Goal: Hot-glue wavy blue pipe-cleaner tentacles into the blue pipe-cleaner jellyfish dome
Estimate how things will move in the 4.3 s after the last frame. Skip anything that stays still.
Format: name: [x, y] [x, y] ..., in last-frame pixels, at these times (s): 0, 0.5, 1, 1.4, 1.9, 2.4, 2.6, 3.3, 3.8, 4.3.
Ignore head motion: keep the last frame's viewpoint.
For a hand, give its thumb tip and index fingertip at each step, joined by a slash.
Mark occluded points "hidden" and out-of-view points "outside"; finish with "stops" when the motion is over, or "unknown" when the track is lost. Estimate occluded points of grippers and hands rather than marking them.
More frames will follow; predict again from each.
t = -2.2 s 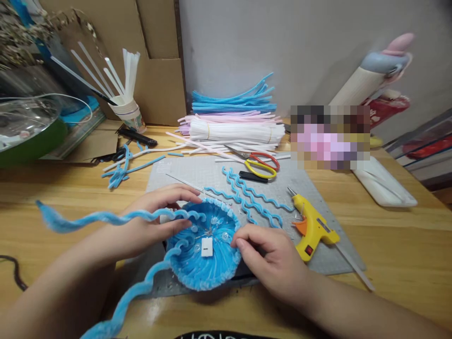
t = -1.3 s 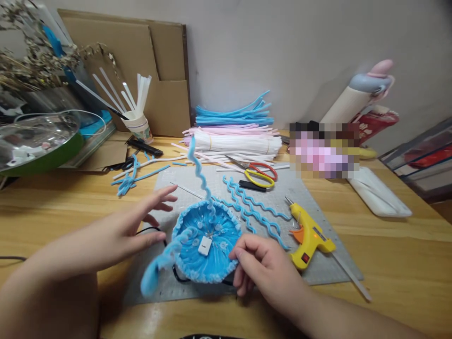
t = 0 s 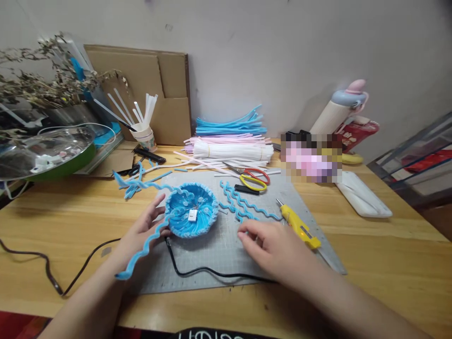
wavy blue pipe-cleaner tentacle: [237, 209] [237, 209] [246, 206] [242, 244] [228, 233] [224, 232] [224, 244] [225, 258] [207, 274] [206, 263]
yellow hot glue gun: [297, 224] [297, 224] [297, 224] [297, 224] [297, 224] [297, 224] [297, 224] [340, 223] [288, 208] [267, 214]
left hand: [172, 216]/[164, 194] [121, 222]/[119, 201] unknown
right hand: [243, 235]/[240, 243] [256, 228]/[259, 232] [253, 232]/[261, 245] [254, 272]/[263, 296] [257, 282]/[255, 299] [260, 269]/[255, 275] [287, 242]/[283, 245] [332, 251]/[340, 240] [262, 230]/[249, 212] [242, 233]/[243, 226]

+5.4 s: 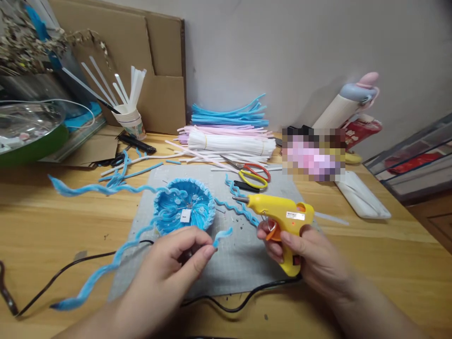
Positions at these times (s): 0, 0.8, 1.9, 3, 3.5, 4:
wavy blue pipe-cleaner tentacle: [198, 256] [179, 278] [195, 262] [213, 245] stops
yellow hot glue gun: [286, 218] [285, 235] [291, 240] [276, 240] [271, 244] [268, 244]
left hand: [216, 244]/[213, 261] [206, 238]/[201, 266] [218, 266]/[205, 267] [201, 252]/[214, 246] [203, 251]/[212, 248] [204, 250]/[212, 247]
right hand: [281, 235]/[265, 230] [289, 244]/[271, 254] [292, 242]/[273, 256] [290, 254]/[266, 255] [279, 257]/[266, 254] [276, 258]/[266, 257]

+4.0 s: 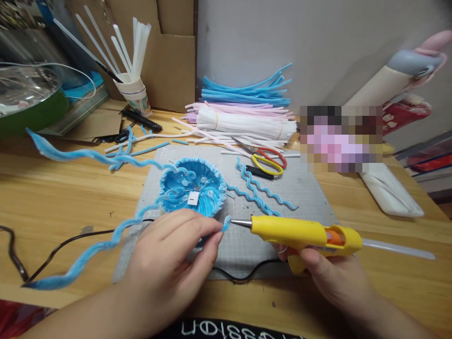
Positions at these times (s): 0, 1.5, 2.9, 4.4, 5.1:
wavy blue pipe-cleaner tentacle: [224, 227] [223, 224] [223, 227] [223, 226] [226, 246]
yellow hot glue gun: [304, 235] [304, 239] [305, 239] [303, 240] [316, 205]
left hand: [214, 235]/[223, 232] [213, 231]/[220, 232] [214, 232]/[221, 237] [214, 232]/[221, 233] [215, 245]/[230, 251]
right hand: [295, 249]/[283, 247] [296, 252]/[277, 245] [289, 250]/[284, 252] [295, 255]/[274, 237] [315, 211]/[298, 204]

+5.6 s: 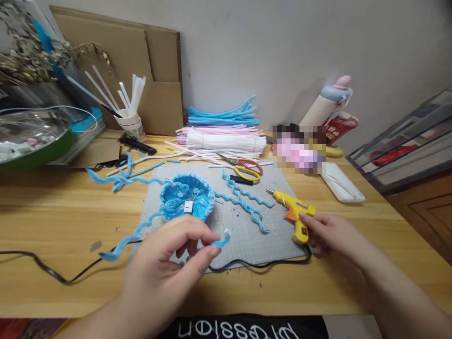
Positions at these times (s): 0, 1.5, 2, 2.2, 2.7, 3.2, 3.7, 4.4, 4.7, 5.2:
blue pipe-cleaner jellyfish dome: [187, 200] [199, 217] [199, 215] [201, 212] [193, 215] [193, 215] [193, 215] [195, 214] [202, 214] [203, 220]
wavy blue pipe-cleaner tentacle: [218, 244] hidden [173, 286] [182, 271] [222, 261] [235, 254] [293, 205] [265, 193] [276, 191] [287, 203]
left hand: [211, 243]/[216, 247] [199, 229]/[205, 230] [209, 226]/[211, 231] [210, 223]/[210, 230] [227, 204]/[223, 209] [226, 194]/[223, 198] [158, 249]/[158, 246] [183, 200]/[177, 204] [191, 216]/[189, 209] [199, 223]/[188, 206]
right hand: [295, 214]/[307, 233] [210, 231]/[220, 208] [212, 229]/[222, 207] [213, 224]/[222, 206] [237, 220]/[231, 219] [230, 206]/[219, 205] [238, 192]/[239, 192] [238, 195]/[241, 193] [237, 194]/[241, 191] [235, 197]/[238, 197]

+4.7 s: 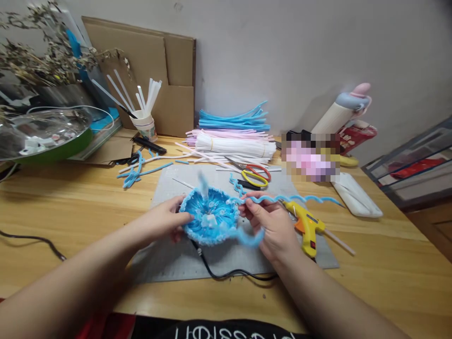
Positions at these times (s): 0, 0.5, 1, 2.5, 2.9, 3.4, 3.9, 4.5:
blue pipe-cleaner jellyfish dome: [209, 217] [210, 222] [213, 226] [215, 228] [214, 228] [213, 228] [209, 230] [210, 231]
wavy blue pipe-cleaner tentacle: [286, 199] [297, 212] [274, 199] [267, 212] [266, 220] [265, 217] [261, 204] [256, 211]
left hand: [197, 218]/[196, 210] [205, 225]/[194, 207] [206, 230]/[206, 231] [212, 240]/[208, 244] [211, 240]/[209, 243] [211, 241]/[208, 243] [212, 240]/[208, 241] [215, 247]/[209, 241]
right hand: [245, 199]/[248, 196] [243, 202]/[246, 202] [253, 194]/[258, 194] [230, 213]/[223, 214] [230, 215]/[222, 218] [228, 216]/[218, 217] [228, 211]/[221, 213] [228, 215]/[222, 218]

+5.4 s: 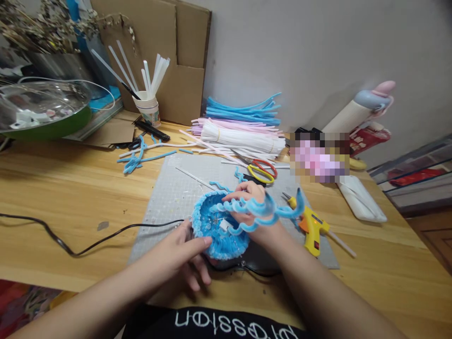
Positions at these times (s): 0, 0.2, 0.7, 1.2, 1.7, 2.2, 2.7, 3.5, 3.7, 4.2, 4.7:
wavy blue pipe-cleaner tentacle: [257, 206] [255, 206] [259, 203] [259, 198] [245, 171] [219, 183] [173, 185] [189, 213] [203, 164] [231, 235] [261, 263]
left hand: [219, 237]/[212, 226] [207, 237]/[191, 206] [218, 187]/[219, 187] [240, 202]/[241, 202] [235, 197]/[232, 197] [227, 208]/[227, 206] [215, 206]/[218, 203] [219, 208]/[216, 207] [218, 203]/[211, 207] [222, 208]/[220, 208] [222, 210]/[221, 214]

